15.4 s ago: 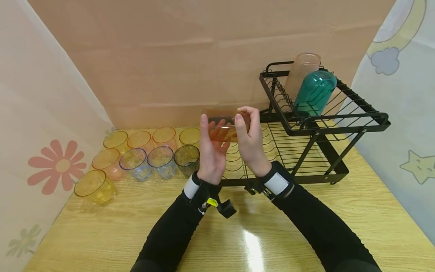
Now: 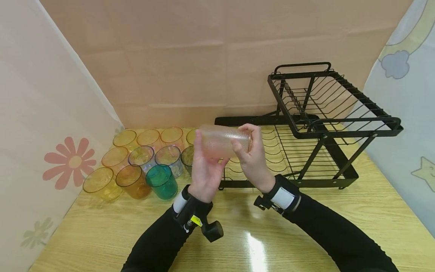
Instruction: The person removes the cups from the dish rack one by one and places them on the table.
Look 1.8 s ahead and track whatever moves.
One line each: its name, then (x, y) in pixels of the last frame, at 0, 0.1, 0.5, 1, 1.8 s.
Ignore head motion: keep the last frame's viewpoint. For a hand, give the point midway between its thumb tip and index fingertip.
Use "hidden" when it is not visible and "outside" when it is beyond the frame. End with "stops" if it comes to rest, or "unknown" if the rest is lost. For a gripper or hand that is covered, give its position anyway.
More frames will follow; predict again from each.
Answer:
frosted pale pink cup: (224, 142) (222, 144) (216, 152) (206, 173) (193, 182)
left hand: (204, 131) (203, 132) (201, 137) (196, 157) (197, 175)
right hand: (239, 135) (236, 139) (229, 153) (237, 180) (263, 181)

